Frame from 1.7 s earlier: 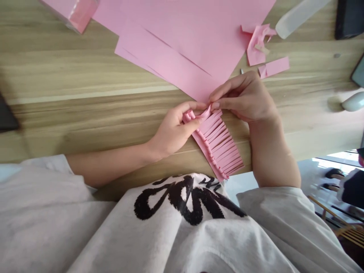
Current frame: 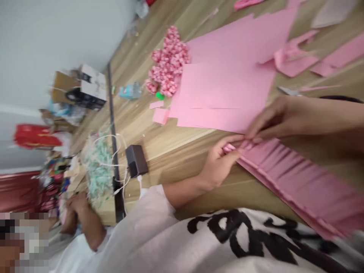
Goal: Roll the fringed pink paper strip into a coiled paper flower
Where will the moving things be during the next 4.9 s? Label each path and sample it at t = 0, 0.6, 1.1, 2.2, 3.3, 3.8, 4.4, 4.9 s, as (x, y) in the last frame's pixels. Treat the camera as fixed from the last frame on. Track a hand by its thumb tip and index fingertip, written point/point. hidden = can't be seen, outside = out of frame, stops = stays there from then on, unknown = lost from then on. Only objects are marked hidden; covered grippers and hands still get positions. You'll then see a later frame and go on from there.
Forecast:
fringed pink paper strip: (287, 178) (304, 186) (289, 177) (277, 165) (284, 156) (276, 152) (282, 151) (287, 151)
left hand: (255, 150)/(248, 139) (255, 150)/(247, 138) (253, 148)/(250, 139) (241, 135)/(226, 122) (234, 110)/(232, 108) (228, 114)/(222, 115) (248, 117)/(223, 116) (256, 116)/(230, 116)

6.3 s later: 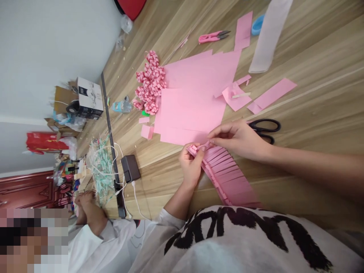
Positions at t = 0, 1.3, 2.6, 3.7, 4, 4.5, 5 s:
left hand: (205, 146)/(199, 147) (208, 148)/(204, 147) (207, 148)/(205, 147) (211, 151)/(208, 147) (208, 150)/(206, 146) (210, 152)/(209, 147) (215, 156)/(213, 150)
right hand: (209, 143)/(208, 142) (207, 147)/(211, 147) (209, 146)/(206, 147) (207, 148)/(210, 149) (208, 148)/(208, 148) (209, 148)/(210, 150) (209, 149)/(214, 151)

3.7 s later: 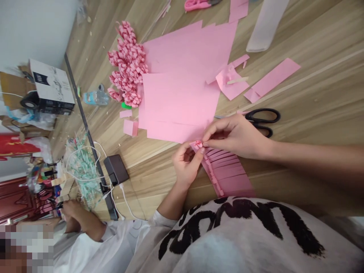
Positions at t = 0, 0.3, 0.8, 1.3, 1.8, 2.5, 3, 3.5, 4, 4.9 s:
fringed pink paper strip: (224, 169) (224, 170) (226, 171) (227, 172) (225, 174) (218, 166) stops
left hand: (205, 147)/(201, 143) (201, 146)/(199, 142) (203, 148)/(202, 143) (210, 152)/(207, 146) (208, 153)/(199, 155) (191, 139)/(176, 134) (189, 139)/(182, 136) (200, 143)/(183, 137) (198, 142)/(179, 135) (198, 143)/(180, 136)
right hand: (201, 145)/(204, 146) (202, 145)/(201, 145) (203, 145)/(204, 147) (203, 145)/(209, 147) (200, 156)/(213, 151) (204, 131)/(206, 141) (207, 133)/(204, 136) (206, 136)/(202, 138) (203, 141)/(195, 144) (205, 139)/(198, 142)

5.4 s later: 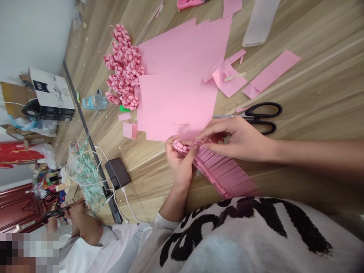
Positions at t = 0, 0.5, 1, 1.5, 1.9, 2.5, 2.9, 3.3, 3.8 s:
left hand: (200, 145)/(179, 138) (200, 145)/(181, 139) (193, 143)/(179, 138) stops
right hand: (204, 144)/(195, 143) (202, 142)/(197, 145) (206, 139)/(198, 142) (203, 146)/(198, 148) (203, 151)/(194, 152) (203, 143)/(198, 146) (204, 142)/(200, 147) (204, 142)/(198, 147) (203, 141)/(196, 145)

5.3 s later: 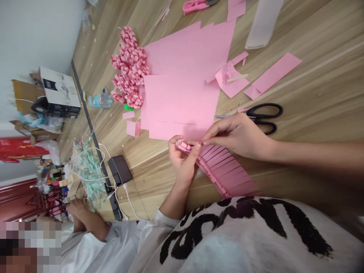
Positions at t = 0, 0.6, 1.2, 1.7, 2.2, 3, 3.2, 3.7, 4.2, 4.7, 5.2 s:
right hand: (204, 141)/(204, 145) (201, 147)/(212, 148) (201, 150)/(209, 149) (202, 144)/(205, 145) (204, 140)/(201, 141) (205, 137)/(200, 140) (204, 138)/(202, 140) (203, 139)/(201, 140) (204, 139)/(199, 141) (206, 136)/(199, 140) (204, 139)/(199, 142)

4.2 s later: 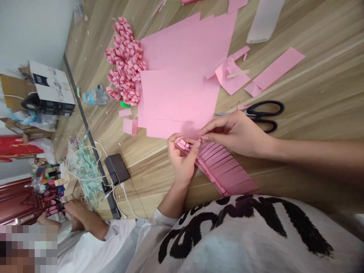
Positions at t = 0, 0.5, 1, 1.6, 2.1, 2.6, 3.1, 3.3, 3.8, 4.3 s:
fringed pink paper strip: (219, 165) (219, 165) (218, 165) (218, 165) (219, 166) (220, 168) (223, 170) (224, 170) (224, 171) (227, 173)
left hand: (201, 142)/(182, 136) (201, 142)/(182, 136) (200, 142)/(182, 136) (200, 142)/(182, 136) (201, 143)/(183, 137) (202, 145)/(185, 138) (204, 148)/(189, 140) (205, 148)/(189, 140) (207, 150)/(192, 141) (208, 153)/(197, 143)
right hand: (203, 138)/(198, 141) (205, 135)/(198, 139) (203, 138)/(198, 141) (205, 137)/(200, 142) (201, 141)/(201, 141) (199, 144)/(205, 145) (204, 150)/(212, 148) (202, 150)/(213, 149) (203, 153)/(217, 149) (202, 158)/(225, 146)

